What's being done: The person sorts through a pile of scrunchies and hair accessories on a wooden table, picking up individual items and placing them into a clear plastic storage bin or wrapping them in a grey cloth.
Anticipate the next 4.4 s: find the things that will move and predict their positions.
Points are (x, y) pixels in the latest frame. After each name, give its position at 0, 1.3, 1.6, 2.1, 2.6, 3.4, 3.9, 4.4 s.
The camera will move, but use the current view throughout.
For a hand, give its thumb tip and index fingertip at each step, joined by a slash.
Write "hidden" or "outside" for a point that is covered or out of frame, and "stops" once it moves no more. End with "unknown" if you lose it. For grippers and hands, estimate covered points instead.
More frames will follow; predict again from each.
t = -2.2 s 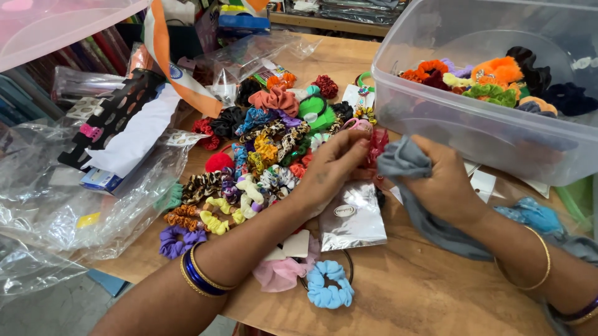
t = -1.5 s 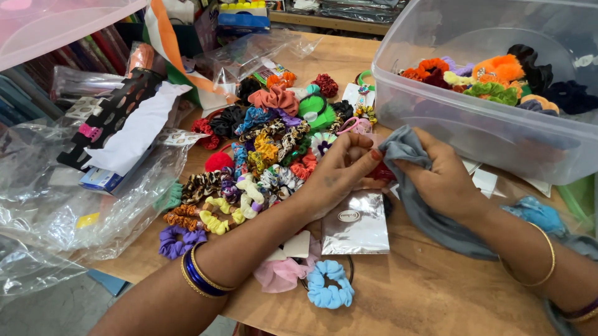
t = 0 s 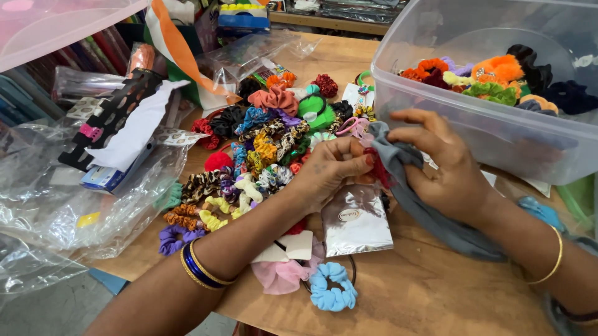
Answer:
dark red claw hair clip: (377, 166) (387, 167) (372, 148) (375, 145) (382, 157) (380, 146) (376, 149) (363, 130)
grey cloth: (415, 201) (412, 206) (412, 206) (415, 214) (417, 204) (429, 190) (440, 204) (431, 212)
left hand: (370, 158)/(367, 161) (375, 158)/(372, 160) (367, 149)/(364, 149) (363, 148)/(362, 148) (371, 155)/(366, 155) (368, 152)/(378, 146) (364, 151)/(374, 143) (355, 137)/(364, 131)
right hand: (410, 163)/(392, 139) (399, 156)/(378, 130) (389, 162)/(372, 142) (382, 170)/(369, 142) (409, 144)/(400, 107) (424, 122)/(396, 126) (406, 157)/(401, 140) (403, 165)/(392, 144)

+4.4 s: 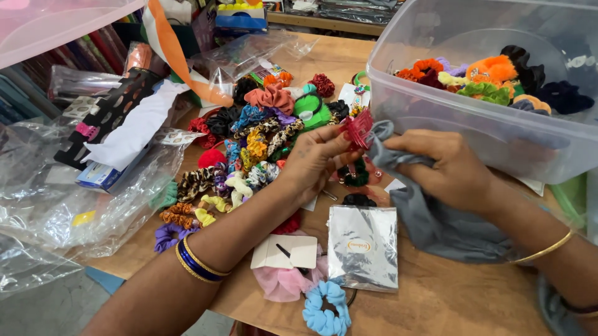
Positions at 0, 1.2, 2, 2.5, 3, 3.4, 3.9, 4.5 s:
dark red claw hair clip: (358, 129) (371, 152) (371, 148) (367, 151) (379, 144) (367, 146) (372, 158) (377, 171)
grey cloth: (425, 210) (438, 191) (409, 221) (413, 209) (414, 208) (415, 208) (408, 211) (416, 221)
left hand: (350, 135)/(359, 129) (361, 153)/(372, 150) (361, 156)/(375, 150) (366, 159)/(367, 158) (362, 157)/(368, 157) (361, 158)/(349, 147) (366, 169)/(366, 151) (376, 179)/(376, 160)
right hand: (398, 163)/(386, 143) (437, 106)/(427, 110) (376, 183)/(373, 168) (389, 163)/(382, 134) (393, 149)/(388, 132) (388, 152)/(405, 142) (389, 173)/(371, 152) (387, 164)/(374, 140)

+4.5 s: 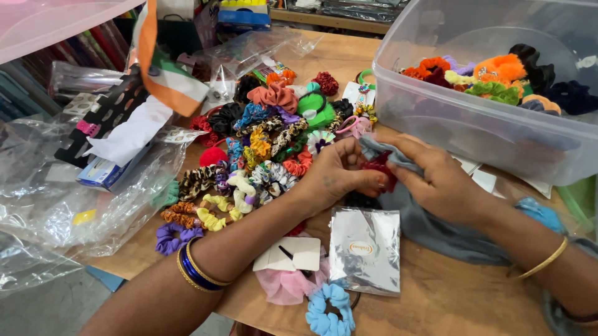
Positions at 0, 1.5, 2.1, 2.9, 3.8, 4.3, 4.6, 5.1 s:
dark red claw hair clip: (380, 172) (368, 163) (371, 170) (370, 162) (367, 148) (499, 184) outside outside
grey cloth: (420, 222) (412, 220) (416, 223) (413, 210) (409, 209) (422, 234) (381, 188) (457, 239)
left hand: (379, 180)/(378, 160) (377, 172)/(365, 157) (379, 183)/(362, 164) (373, 175)/(368, 154) (365, 159)/(360, 139) (500, 201)/(507, 163) outside outside
right hand: (390, 165)/(377, 140) (381, 162)/(380, 151) (382, 157)/(385, 162) (401, 140)/(390, 140) (402, 142)/(396, 141) (420, 181)/(433, 165) (370, 161)/(373, 158) (391, 160)/(395, 153)

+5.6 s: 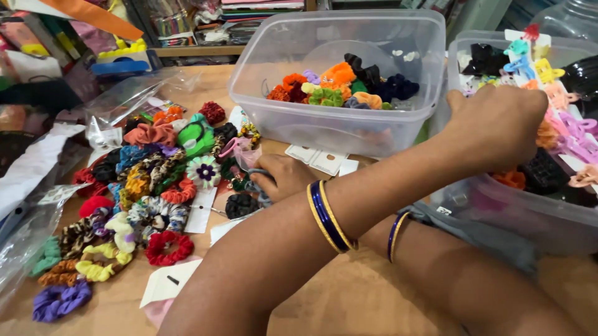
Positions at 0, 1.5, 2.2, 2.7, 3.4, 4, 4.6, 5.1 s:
grey cloth: (462, 229) (324, 218) (303, 206) (250, 214) (266, 219) (265, 207) (251, 184) (250, 187)
silver packet with orange accessory: (224, 230) (276, 249) (255, 166) (227, 168) (229, 191) (246, 188) (232, 180) (246, 193)
pink tulle flower clip on white card: (169, 291) (169, 291) (169, 291) (169, 291) (169, 291) (169, 291) (228, 239) (232, 248)
left hand: (519, 140)/(525, 123) (270, 225)/(293, 195) (221, 136)/(220, 131) (203, 147)/(202, 141) (196, 148)/(232, 151) (219, 150)/(262, 171) (200, 144)/(239, 153) (221, 156)/(258, 171)
right hand: (253, 177)/(258, 170) (282, 169)/(286, 166) (290, 144)/(295, 144) (228, 210)/(218, 168) (234, 181)/(236, 157) (244, 161)/(256, 148) (263, 187)/(235, 168) (240, 172)/(238, 157)

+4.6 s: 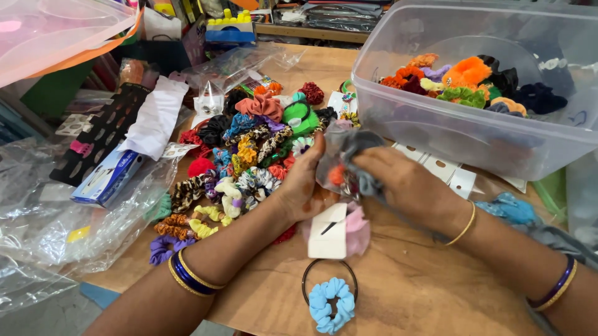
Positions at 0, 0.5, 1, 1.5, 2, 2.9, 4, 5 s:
grey cloth: (369, 177) (375, 182) (383, 185) (387, 198) (360, 220) (356, 148) (421, 216) (478, 189)
silver packet with orange accessory: (336, 170) (350, 185) (353, 184) (349, 181) (336, 158) (342, 231) (359, 144) (491, 29)
pink tulle flower clip on white card: (337, 232) (336, 242) (330, 244) (329, 244) (329, 239) (309, 244) (353, 224) (387, 208)
left hand: (317, 129)/(358, 143) (338, 144)/(374, 165) (334, 142)/(375, 166) (336, 143)/(371, 161) (314, 127)/(343, 138) (325, 135)/(364, 155) (363, 184)/(369, 169) (364, 200)/(374, 187)
right hand: (380, 182)/(356, 159) (363, 164)/(367, 148) (374, 156)/(375, 137) (371, 173)/(372, 153) (360, 227)/(350, 204) (353, 193)/(338, 172) (378, 150)/(388, 136) (528, 70)/(541, 33)

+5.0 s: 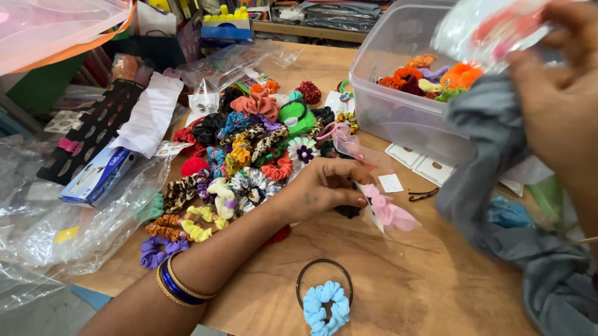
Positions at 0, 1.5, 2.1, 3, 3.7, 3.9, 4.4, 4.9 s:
grey cloth: (477, 191) (353, 160) (411, 196) (409, 222) (405, 213) (407, 226) (401, 209) (420, 209)
silver packet with orange accessory: (491, 30) (451, 89) stops
pink tulle flower clip on white card: (385, 209) (365, 200) (364, 186) (352, 180) (362, 192) (366, 201) (348, 165) (372, 181)
left hand: (362, 201)/(372, 188) (353, 178)/(362, 176) (358, 200)/(371, 175) (353, 186)/(361, 171) (359, 190)/(367, 179) (360, 199)/(368, 194) (347, 173)/(354, 151) (353, 177)/(354, 186)
right hand: (528, 71)/(541, 35) (355, 190)/(345, 167) (391, 143)/(392, 126) (370, 168)/(365, 148) (369, 175)/(367, 149) (362, 179)/(359, 158) (375, 163)/(371, 136) (394, 133)/(388, 143)

